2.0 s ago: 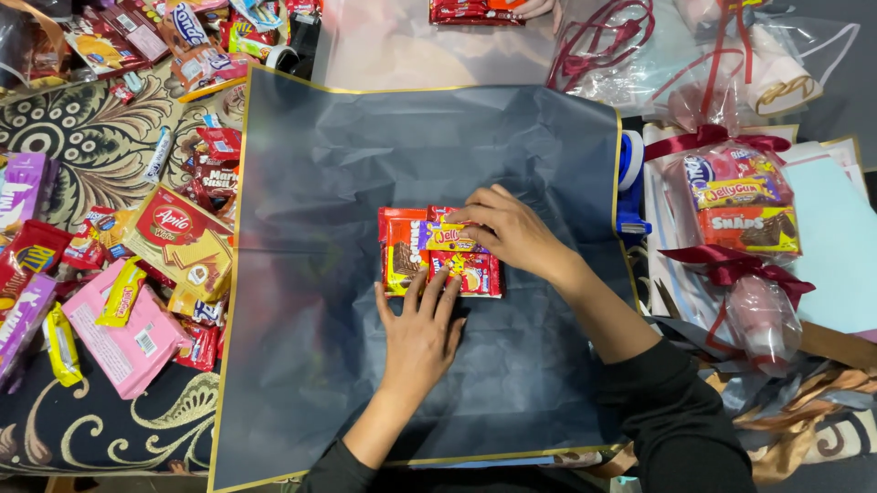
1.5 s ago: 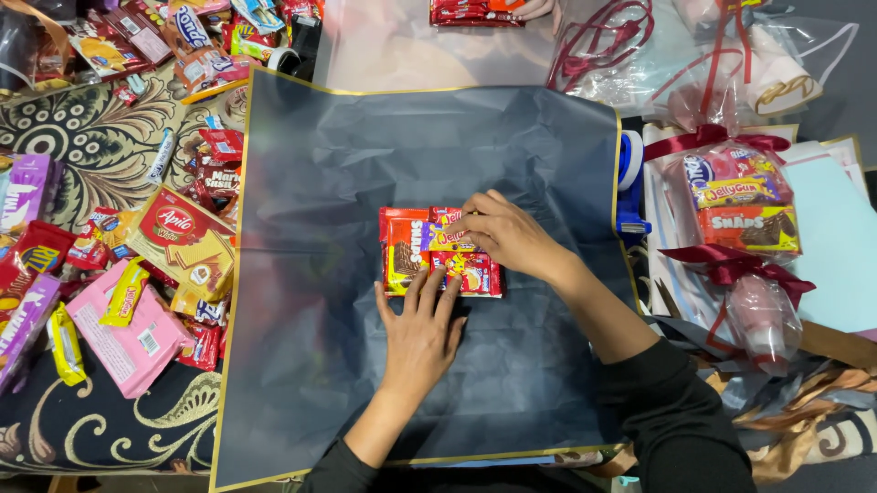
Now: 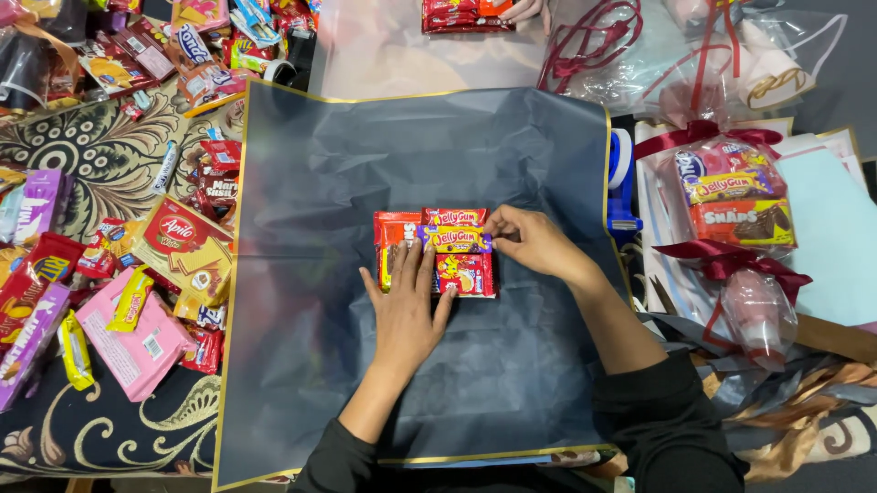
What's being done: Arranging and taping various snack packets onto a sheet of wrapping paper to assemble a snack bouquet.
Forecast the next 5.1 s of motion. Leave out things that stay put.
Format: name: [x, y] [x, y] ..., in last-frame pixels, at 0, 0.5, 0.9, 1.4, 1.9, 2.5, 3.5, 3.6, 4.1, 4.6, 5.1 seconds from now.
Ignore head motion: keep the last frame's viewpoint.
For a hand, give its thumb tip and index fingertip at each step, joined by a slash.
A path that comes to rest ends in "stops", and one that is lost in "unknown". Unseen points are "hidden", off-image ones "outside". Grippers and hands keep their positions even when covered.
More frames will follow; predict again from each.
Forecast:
left hand: [454, 290]/[432, 248] [454, 290]/[433, 248] [428, 306]/[409, 264] [406, 341]/[393, 307] [412, 343]/[397, 308] [492, 381]/[492, 348] [590, 293]/[618, 268] [582, 291]/[596, 273] [559, 289]/[580, 270] [553, 290]/[573, 273] [551, 291]/[571, 272]
right hand: [490, 244]/[486, 233] [493, 230]/[485, 224] [523, 203]/[514, 195] [650, 210]/[642, 200] [624, 359]/[632, 352] [607, 349]/[617, 346] [617, 219]/[621, 211] [619, 214]/[622, 208] [618, 237]/[621, 236] [627, 240]/[633, 238] [633, 238]/[631, 236]

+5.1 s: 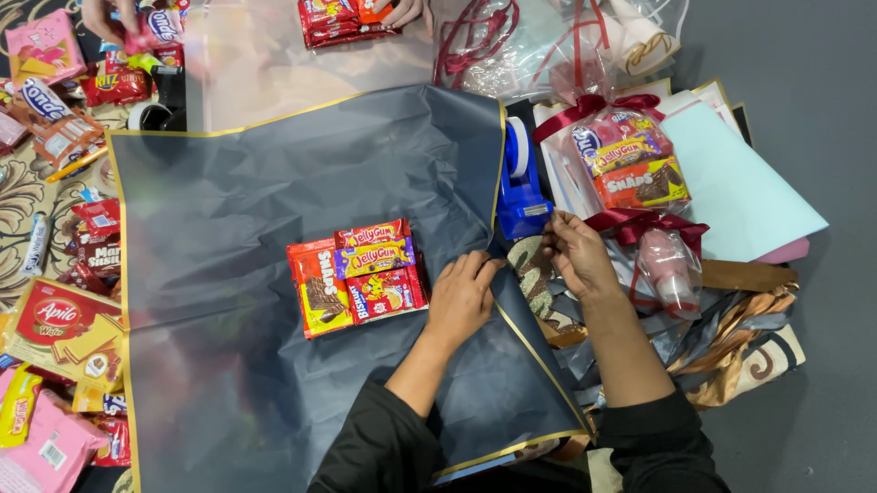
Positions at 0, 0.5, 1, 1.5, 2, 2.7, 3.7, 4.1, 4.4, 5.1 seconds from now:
strip of clear tape: hidden hidden hidden hidden hidden hidden [540, 180] [556, 227] [557, 259] [555, 286]
left hand: [486, 288]/[500, 265] [481, 292]/[500, 268] [485, 291]/[504, 262] [486, 288]/[505, 261] [489, 282]/[511, 249] [489, 287]/[524, 255] [508, 263]/[525, 216] [505, 263]/[526, 214] [511, 257]/[528, 214] [527, 253]/[530, 236]
right hand: [555, 218]/[552, 217] [553, 222]/[559, 207] [554, 235]/[562, 224] [561, 221]/[572, 210] [536, 192]/[543, 191] [544, 185]/[543, 200] [547, 189]/[546, 202] [568, 234]/[565, 247] [586, 285]/[581, 299] [582, 311]/[579, 323]

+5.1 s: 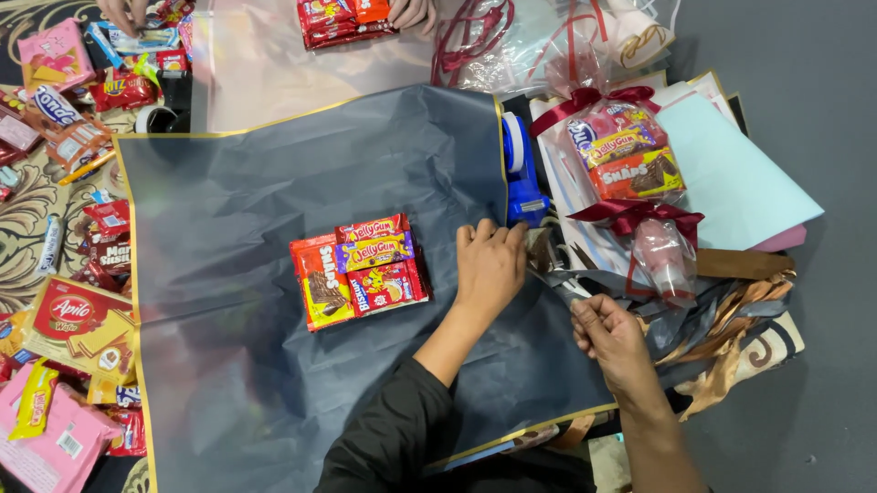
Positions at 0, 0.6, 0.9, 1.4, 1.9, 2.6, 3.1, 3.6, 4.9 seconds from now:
strip of clear tape: [551, 278] [556, 275] [556, 272] [563, 277] [454, 261] [383, 257] [387, 257] [387, 262] [379, 261]
left hand: [522, 246]/[525, 229] [534, 218]/[527, 225] [536, 216]/[526, 225] [537, 213]/[538, 219] [432, 192]/[429, 197] [359, 195]/[359, 196] [368, 198]/[369, 197] [372, 210]/[371, 209] [379, 220]/[378, 218]
right hand: [578, 302]/[575, 314] [577, 326]/[584, 342] [576, 324]/[581, 337] [584, 337]/[586, 350] [479, 343]/[473, 330] [400, 319]/[417, 318] [401, 318]/[419, 320] [399, 316]/[417, 317] [359, 293]/[363, 246]

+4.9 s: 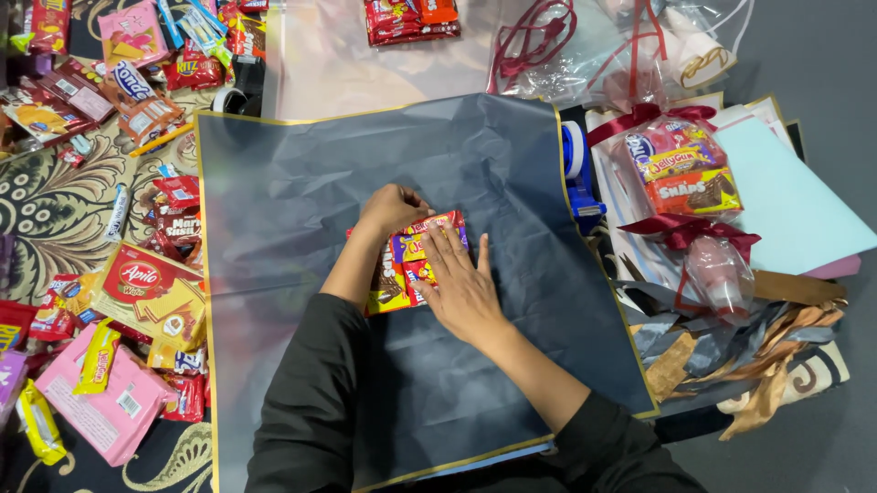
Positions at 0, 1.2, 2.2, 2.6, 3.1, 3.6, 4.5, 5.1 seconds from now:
left hand: [431, 214]/[428, 212] [375, 223]/[372, 193] [367, 242]/[364, 215] [362, 243]/[363, 218] [375, 241]/[366, 218] [372, 240]/[363, 214] [331, 223]/[331, 198] [372, 264]/[344, 232]
right hand: [413, 281]/[421, 236] [429, 260]/[430, 223] [407, 259]/[394, 225] [405, 259]/[394, 246] [415, 250]/[409, 217] [407, 264]/[403, 231] [407, 263]/[409, 224] [420, 264]/[418, 230]

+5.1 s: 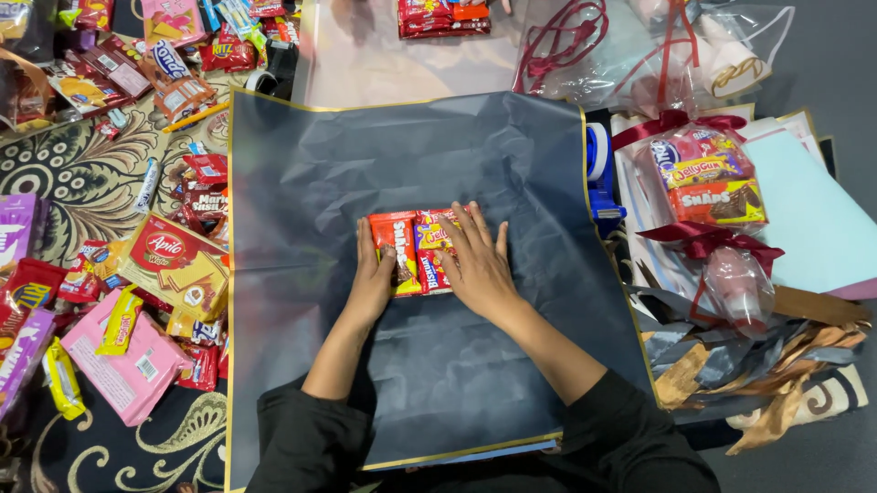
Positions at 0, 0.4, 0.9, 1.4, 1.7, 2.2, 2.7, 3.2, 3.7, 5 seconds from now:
strip of clear tape: hidden hidden hidden hidden hidden hidden hidden hidden [600, 192] [618, 260]
left hand: [392, 252]/[366, 219] [395, 253]/[366, 220] [398, 253]/[368, 223] [400, 253]/[368, 221] [400, 253]/[367, 222] [388, 256]/[358, 219] [395, 269]/[376, 222] [458, 268]/[457, 230] [602, 283]/[623, 270] [594, 231]/[595, 231]
right hand: [440, 254]/[440, 221] [436, 253]/[440, 218] [455, 240]/[469, 205] [437, 258]/[446, 217] [425, 270]/[440, 221] [498, 236]/[506, 209] [584, 211]/[587, 204] [620, 194]/[626, 200] [605, 198]/[608, 201] [629, 282]/[624, 288]

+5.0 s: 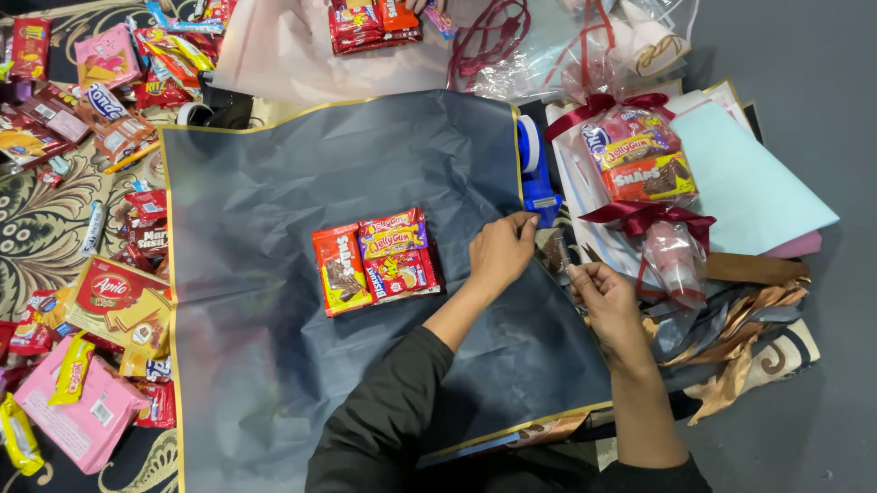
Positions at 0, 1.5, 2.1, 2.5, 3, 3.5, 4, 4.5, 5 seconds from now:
strip of clear tape: [560, 246] [416, 263] [362, 273] [359, 270] [364, 271] [358, 273] [359, 273] [358, 274] hidden
left hand: [531, 221]/[536, 221] [376, 250]/[376, 244] [329, 280]/[328, 278] [331, 279]/[329, 280] [338, 280]/[313, 277] [336, 279]/[319, 273] [338, 275]/[318, 268] [332, 277]/[324, 276] [352, 268]/[328, 243]
right hand: [574, 267]/[572, 273] [453, 276]/[452, 268] [401, 273]/[409, 257] [395, 269]/[407, 256] [395, 270]/[407, 258] [395, 274]/[377, 280] stops

